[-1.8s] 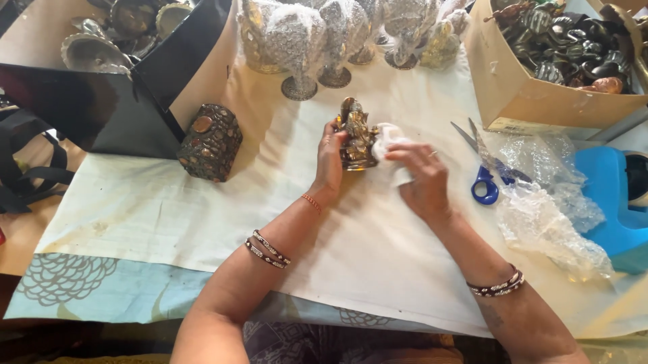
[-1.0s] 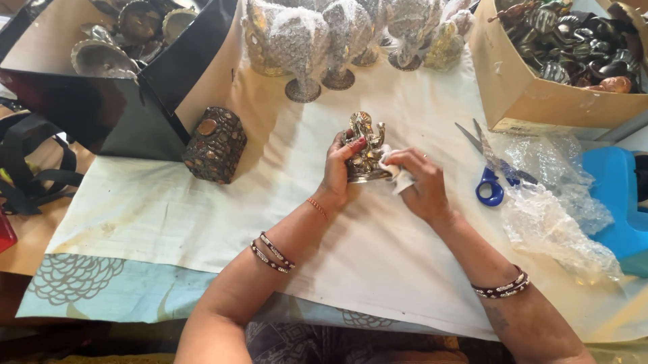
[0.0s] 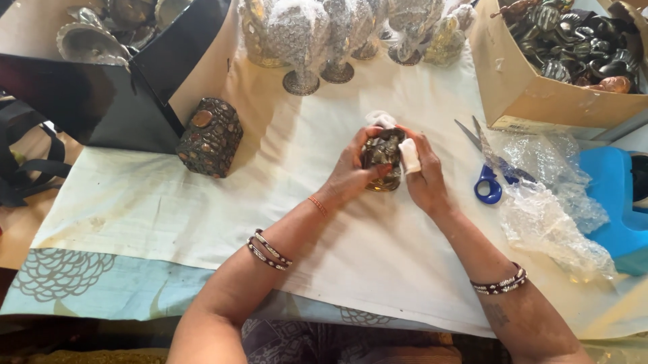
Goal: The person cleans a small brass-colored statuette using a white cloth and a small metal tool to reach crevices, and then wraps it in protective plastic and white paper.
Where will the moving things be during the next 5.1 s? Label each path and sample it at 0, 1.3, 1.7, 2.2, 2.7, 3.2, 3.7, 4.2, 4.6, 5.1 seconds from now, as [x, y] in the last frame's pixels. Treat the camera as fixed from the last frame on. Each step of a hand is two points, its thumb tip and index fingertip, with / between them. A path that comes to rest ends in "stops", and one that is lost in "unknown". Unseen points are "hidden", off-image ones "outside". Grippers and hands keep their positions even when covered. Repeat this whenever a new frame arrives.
small brass statuette: [383, 160] [384, 162] [386, 159] [383, 174] stops
white cloth: [399, 142] [513, 109] [493, 126] stops
clear plastic wrap piece: [547, 165] [547, 165] [547, 136] [411, 162] [404, 165] [452, 141] [437, 150] [557, 141] [578, 160] [578, 160]
whitish plastic wrap sheet: [549, 229] [549, 229] [549, 229] [549, 229] [549, 229] [549, 229] [549, 229] [549, 229] [549, 229] [512, 188]
left hand: [393, 168]/[388, 134] [363, 136]/[381, 141] [364, 130]/[375, 129] [395, 179]/[379, 128] [358, 153]/[365, 131] [315, 134]/[317, 111] [375, 155]/[367, 130] [370, 154]/[372, 133] [368, 150]/[367, 130] [371, 149]/[370, 132]
right hand: [406, 150]/[399, 128] [465, 132]/[473, 107] [559, 142]/[567, 132] [428, 147]/[432, 141] [459, 129]/[447, 138] [491, 113]/[476, 117] [442, 153]/[428, 139] [518, 153]/[525, 146] [588, 127]/[594, 135] [532, 178]/[543, 162]

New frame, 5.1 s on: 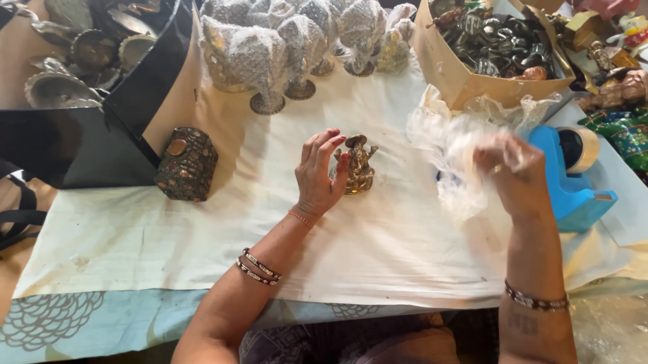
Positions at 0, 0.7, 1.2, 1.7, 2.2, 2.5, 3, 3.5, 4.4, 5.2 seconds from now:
small brass statuette: [356, 166] [356, 166] [356, 166] [356, 166] [356, 166] [356, 166] [356, 166] [356, 166] [356, 166] [390, 149]
whitish plastic wrap sheet: [464, 162] [376, 166] [356, 172] [353, 149] [372, 148] [384, 146] [409, 140] [406, 146] [289, 138] [293, 152]
left hand: [344, 153]/[341, 138] [356, 154]/[336, 162] [359, 157]/[343, 144] [305, 152]/[271, 114] [311, 146]/[291, 111] [307, 134]/[269, 107] [366, 199]/[372, 194] [355, 171]/[329, 129] [293, 158]/[243, 115] [327, 159]/[320, 148]
right hand: [486, 162]/[493, 147] [413, 147]/[437, 125] [365, 181]/[362, 165] [454, 125]/[429, 111] [422, 125]/[414, 128] [429, 123]/[418, 123] [447, 114]/[439, 118] [423, 136]/[424, 149] [371, 160]/[382, 135] [387, 144]/[405, 129]

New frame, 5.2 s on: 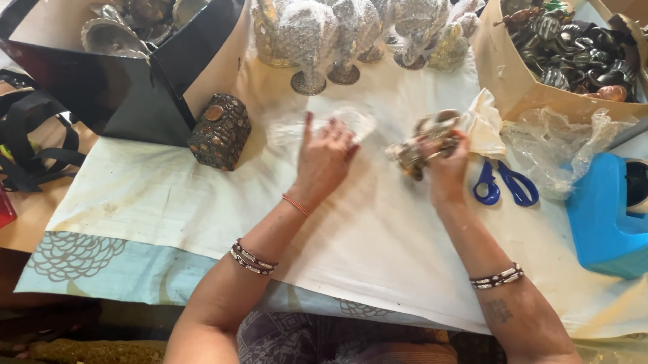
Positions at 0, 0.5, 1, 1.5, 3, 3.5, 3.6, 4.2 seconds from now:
small brass statuette: [425, 145] [410, 152] [381, 159] [387, 156] [377, 165] [366, 168] [369, 167] [381, 161]
whitish plastic wrap sheet: [322, 129] [359, 155] [351, 148] [345, 146] [371, 156] [366, 171] [367, 172] [376, 166]
left hand: [357, 146]/[352, 133] [388, 172]/[383, 175] [379, 208]/[373, 191] [396, 195]/[385, 189] [375, 157]/[368, 153] [351, 132]/[345, 123] [366, 136]/[358, 121] [381, 145]/[372, 146]
right hand: [423, 140]/[446, 127] [396, 155]/[429, 130] [387, 170]/[396, 144] [394, 176]/[397, 137] [386, 164]/[383, 158] [382, 174]/[380, 164] [383, 176]/[381, 166] [379, 176]/[398, 133]

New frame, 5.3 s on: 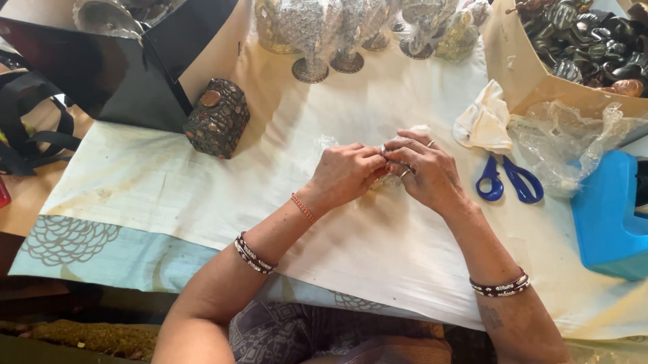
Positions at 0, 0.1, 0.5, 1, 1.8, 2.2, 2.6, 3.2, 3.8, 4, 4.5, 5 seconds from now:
small brass statuette: [385, 167] [378, 169] [366, 164] [378, 161] [367, 165] [372, 165] [374, 168] [393, 162] [382, 165] [389, 164] stops
whitish plastic wrap sheet: [383, 167] [380, 169] [371, 161] [389, 155] [365, 168] [364, 170] [372, 163] [400, 152] [371, 156] [376, 161] [381, 155] [381, 158]
left hand: [385, 172]/[382, 163] [386, 180]/[381, 153] [322, 137]/[326, 136] [392, 178]/[382, 145] [336, 187]/[326, 143] [346, 199]/[334, 176] [363, 155]/[350, 156] [378, 156]/[373, 115] [358, 168]/[351, 165] [375, 143]/[373, 139] [389, 159]/[391, 138] [384, 158]/[364, 145]
right hand: [390, 167]/[387, 154] [392, 166]/[389, 159] [392, 162]/[393, 160] [391, 160]/[394, 157] [386, 167]/[384, 155] [386, 167]/[384, 156] [387, 167]/[385, 156] [388, 168]/[381, 138] [387, 167]/[384, 153] [390, 166]/[388, 152] [392, 170]/[402, 143] [390, 168]/[389, 153]

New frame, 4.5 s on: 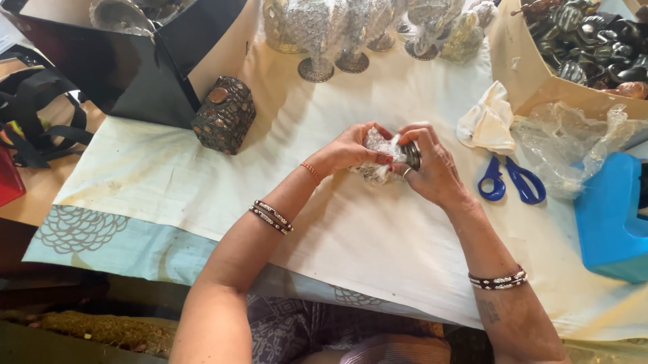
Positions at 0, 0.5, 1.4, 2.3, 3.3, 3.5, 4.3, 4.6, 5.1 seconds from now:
whitish plastic wrap sheet: [381, 155] [381, 157] [378, 161] [381, 161] [395, 157] [393, 154] [397, 157] [392, 160] [383, 160]
left hand: [389, 159]/[392, 138] [384, 157]/[365, 144] [374, 161]/[364, 129] [393, 156]/[391, 133] [402, 168]/[394, 136] [401, 165]/[399, 132] [397, 158]/[397, 144] [396, 157]/[394, 145] [385, 149]/[398, 141]
right hand: [391, 169]/[401, 143] [390, 167]/[389, 152] [391, 166]/[391, 154] [397, 165]/[396, 153] [422, 142]/[418, 140] [413, 151]/[411, 146] [444, 140]/[423, 127] [401, 163]/[401, 146] [399, 159]/[400, 148]

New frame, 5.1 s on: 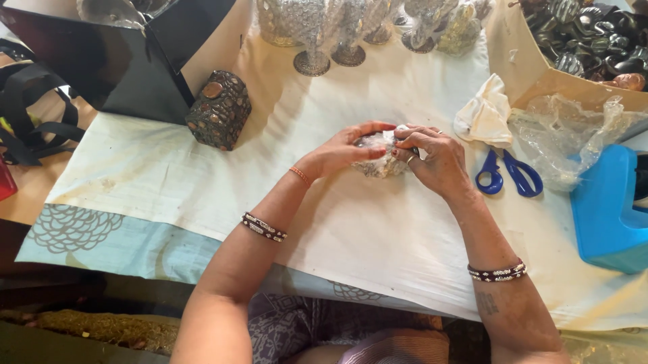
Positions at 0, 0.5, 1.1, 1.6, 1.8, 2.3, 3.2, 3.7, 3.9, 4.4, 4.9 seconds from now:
small brass statuette: [385, 156] [386, 154] [391, 156] [392, 154] [396, 153] [401, 153] [393, 153] stops
whitish plastic wrap sheet: [382, 155] [383, 152] [389, 154] [391, 150] [394, 147] [399, 148] [390, 151] stops
left hand: [385, 143]/[397, 135] [378, 146]/[377, 136] [381, 147]/[382, 143] [395, 161]/[394, 148] [397, 161]/[396, 149] [392, 152]/[393, 145] [384, 152]/[384, 146] stops
right hand: [398, 153]/[399, 142] [398, 153]/[399, 142] [399, 155]/[395, 134] [404, 154]/[398, 144] [402, 152]/[401, 142] [486, 120]/[481, 110] outside outside outside outside outside

